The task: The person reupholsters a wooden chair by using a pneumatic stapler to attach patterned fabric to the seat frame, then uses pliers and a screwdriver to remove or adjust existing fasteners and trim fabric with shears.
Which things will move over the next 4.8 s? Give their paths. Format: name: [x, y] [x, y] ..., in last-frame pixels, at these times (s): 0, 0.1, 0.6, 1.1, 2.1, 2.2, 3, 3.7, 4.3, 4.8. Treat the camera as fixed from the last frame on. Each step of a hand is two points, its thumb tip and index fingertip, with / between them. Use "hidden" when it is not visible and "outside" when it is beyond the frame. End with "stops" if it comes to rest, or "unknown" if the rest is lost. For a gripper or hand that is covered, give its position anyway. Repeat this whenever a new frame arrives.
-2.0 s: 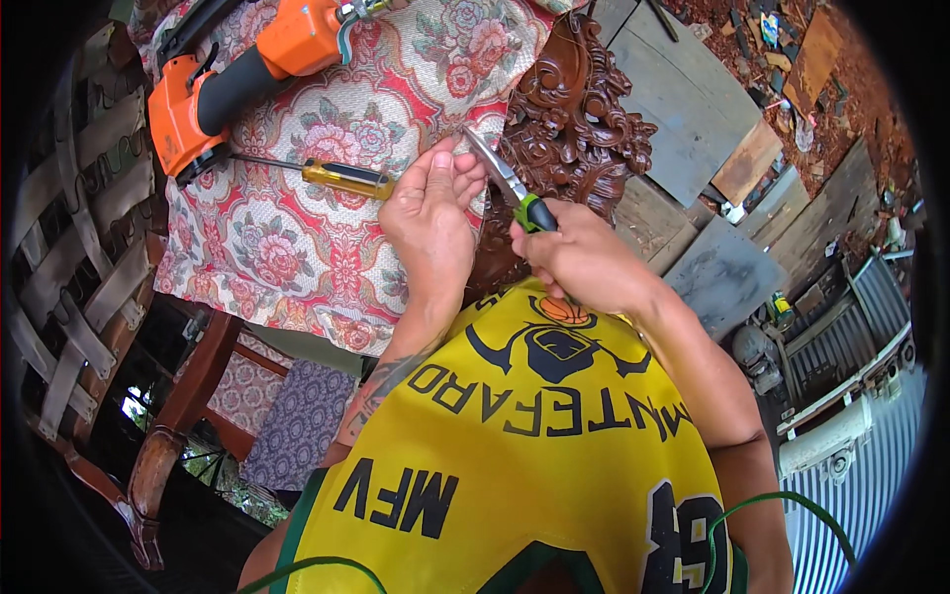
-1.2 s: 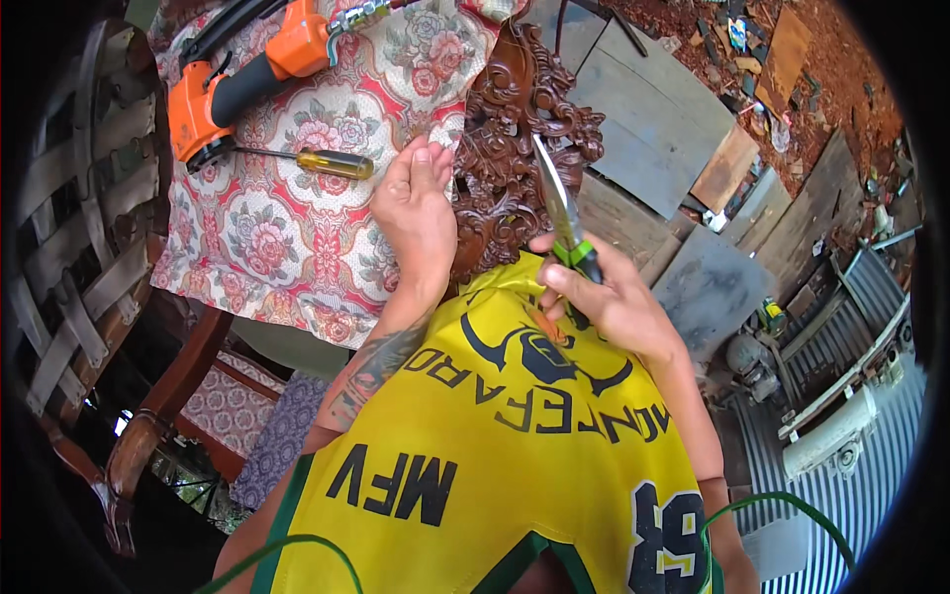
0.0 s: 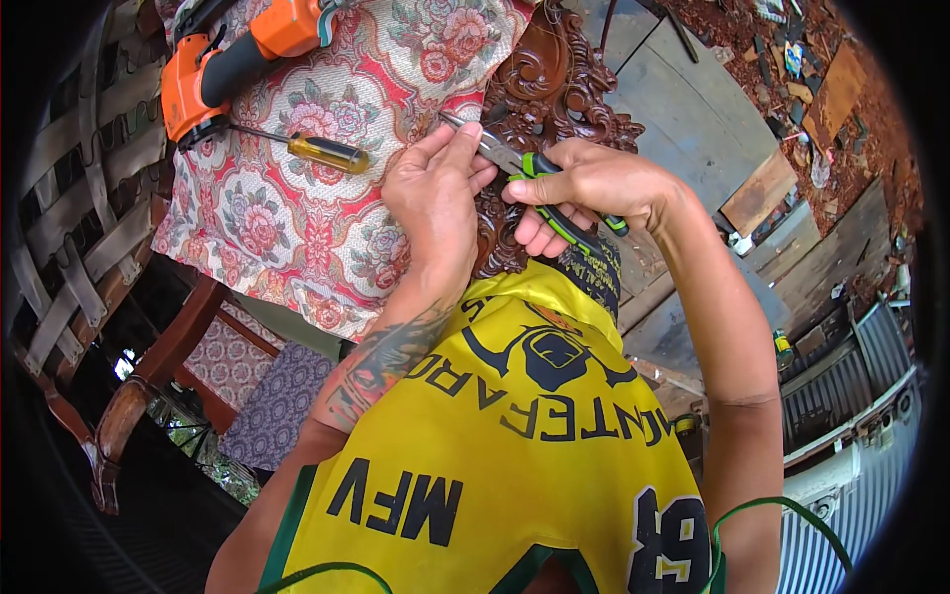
green and black needle-nose pliers: [531, 169] [535, 170] [532, 171] [534, 150] [544, 151] [537, 159] [688, 307] [304, 259] [270, 233] [252, 213]
red floral upholstery fabric: [327, 171] [327, 171] [327, 171] [327, 171] [327, 171] [327, 171] [327, 171] [327, 171] [327, 171] [390, 170]
left hand: [470, 124]/[457, 127] [472, 125]/[461, 128] [474, 124]/[473, 128] [495, 112]/[499, 111] [425, 108]/[484, 108] [396, 120]/[489, 114] [554, 237]/[568, 217] [262, 213]/[296, 201] [235, 195]/[231, 174] [332, 164]/[303, 122]
right hand: [510, 190]/[522, 206] [511, 187]/[514, 205] [514, 206]/[549, 231] [555, 185]/[566, 172] [568, 184]/[585, 171] [550, 200]/[570, 185] [647, 319]/[658, 282] [540, 67]/[536, 42] [534, 142]/[533, 124] [452, 126]/[480, 99]

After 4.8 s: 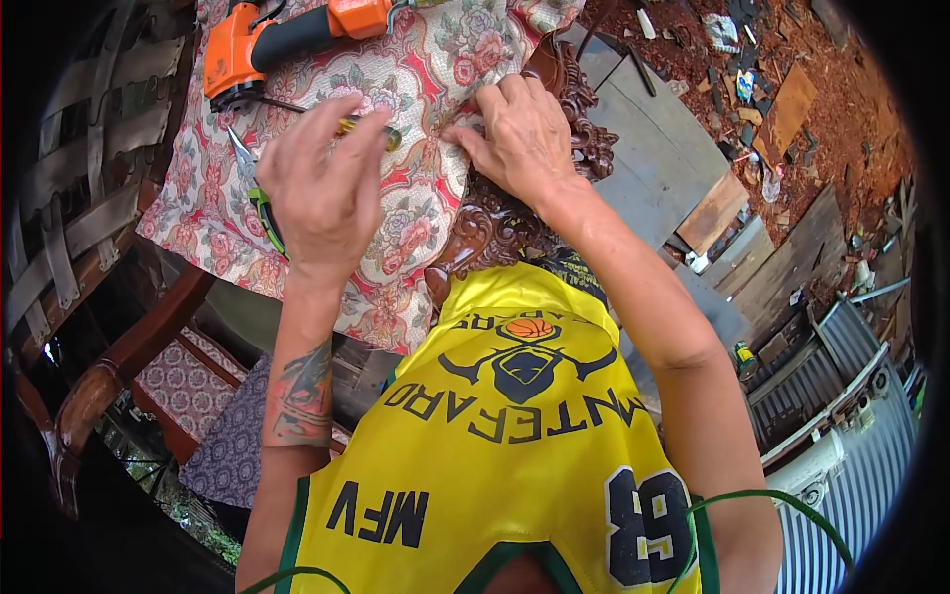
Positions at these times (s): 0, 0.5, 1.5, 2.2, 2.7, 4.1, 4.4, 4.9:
red floral upholstery fabric: [393, 171] [346, 154] [345, 160] [340, 161] [343, 163] [350, 160] stops
left hand: [363, 142]/[353, 94] [431, 134]/[428, 119] [425, 122]/[433, 106] [434, 121]/[438, 77] [439, 115]/[438, 77] [419, 144]/[429, 123] [426, 141]/[422, 132] [413, 146]/[412, 132]
right hand: [459, 130]/[486, 108] [484, 125]/[495, 125] [451, 132]/[462, 140] [456, 118]/[464, 128] [465, 126]/[477, 132] [469, 142]/[459, 127] [469, 143]/[455, 126] [475, 139]/[452, 122]

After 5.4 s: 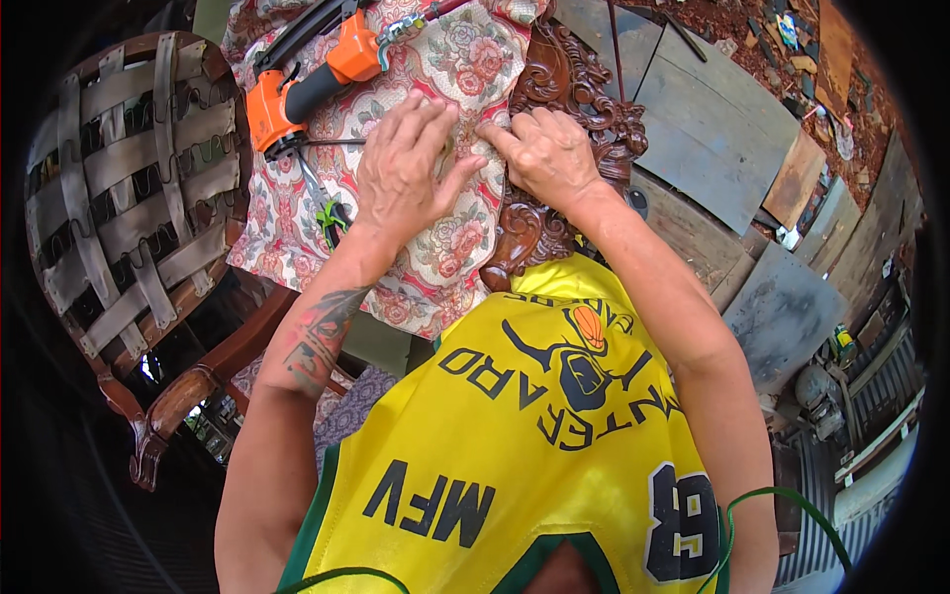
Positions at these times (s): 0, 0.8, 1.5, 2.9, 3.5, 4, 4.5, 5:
yellow-handled screwdriver: [347, 143] [347, 143] [347, 143] [347, 143] [347, 143] [347, 143] [464, 241] [556, 224]
left hand: [475, 161]/[451, 121] [364, 154]/[359, 140] [427, 167]/[424, 132] [427, 167]/[426, 132] [424, 166]/[422, 130] [259, 199]/[263, 194] [329, 193]/[302, 192] [497, 201]/[487, 157]
right hand: [515, 143]/[488, 130] [522, 139]/[487, 127] [517, 127]/[500, 112] [643, 128]/[644, 114] [636, 129]/[636, 118] [366, 160]/[370, 146] [510, 265]/[510, 257] [563, 252]/[568, 233]

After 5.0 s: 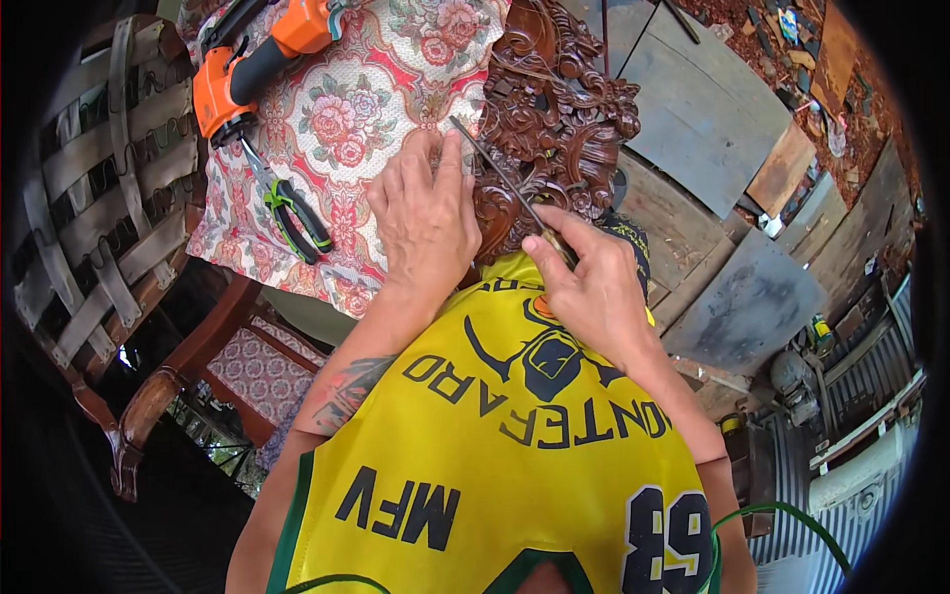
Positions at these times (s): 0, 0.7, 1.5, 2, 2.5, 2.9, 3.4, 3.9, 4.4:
yellow-handled screwdriver: [531, 212] [565, 190] [583, 202] [510, 191] [488, 195] [483, 193] [472, 190] stops
red floral upholstery fabric: [349, 156] [342, 144] [345, 120] [349, 148] stops
left hand: [466, 183]/[456, 135] [457, 149]/[426, 135] [417, 134]/[409, 127] [464, 159]/[465, 155] [455, 140]/[475, 136] stops
right hand: [538, 243]/[544, 222] [566, 232]/[574, 220] [567, 250]/[568, 230] [525, 250]/[520, 201] [508, 246]/[505, 204] [499, 255]/[494, 208] [484, 263]/[487, 211] [483, 257]/[483, 206] [482, 257]/[481, 203]

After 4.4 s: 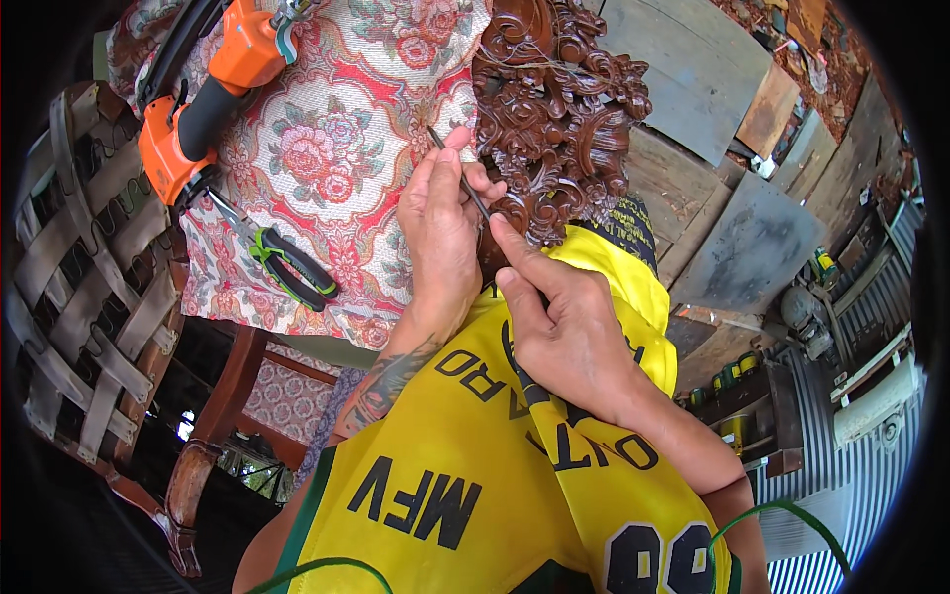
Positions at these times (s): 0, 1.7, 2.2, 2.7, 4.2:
green and black needle-nose pliers: [269, 247] [269, 247] [269, 247] [268, 223] [526, 152]
yellow-handled screwdriver: [484, 208] [553, 209] [426, 244] [242, 294] [233, 157]
left hand: [447, 148]/[468, 134] [453, 145]/[472, 139] [338, 187]/[358, 157] [161, 280]/[163, 264] [414, 137]/[335, 91]
right hand: [508, 279]/[495, 218] [567, 227]/[538, 199] [522, 232]/[504, 195] [317, 243]/[306, 214] [565, 189]/[566, 170]

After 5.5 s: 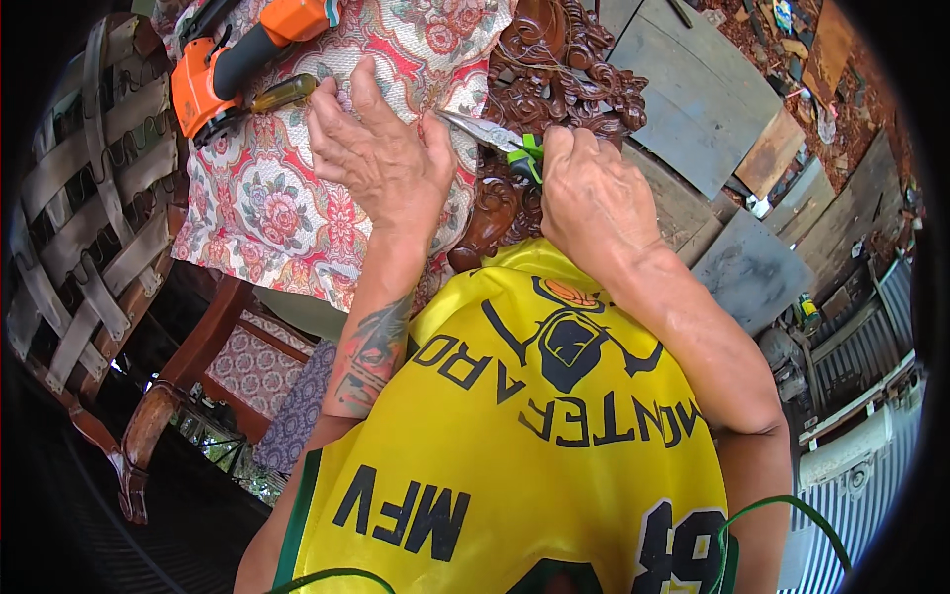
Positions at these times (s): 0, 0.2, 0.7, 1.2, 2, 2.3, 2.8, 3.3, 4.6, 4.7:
green and black needle-nose pliers: [525, 148] [528, 150] [534, 133] [532, 125] [596, 163] [699, 167] [251, 177] [265, 165] stops
red floral upholstery fabric: [334, 156] [334, 156] [334, 156] [334, 156] [334, 156] [334, 156] [334, 156] [346, 168] [353, 158] [353, 158]
left hand: [428, 119]/[372, 59] [433, 121]/[377, 61] [436, 119]/[378, 61] [435, 118]/[379, 59] [437, 123]/[378, 62] [440, 123]/[374, 61] [350, 232]/[292, 219] [426, 115]/[407, 67] [441, 87]/[428, 54] [440, 83]/[429, 54]
right hand: [566, 182]/[568, 161] [563, 188]/[566, 154] [574, 160]/[569, 126] [568, 145]/[563, 111] [588, 206]/[594, 215] [669, 172]/[661, 161] [290, 212]/[276, 179] [487, 82]/[504, 78] [450, 95]/[464, 107] [450, 94]/[464, 107]

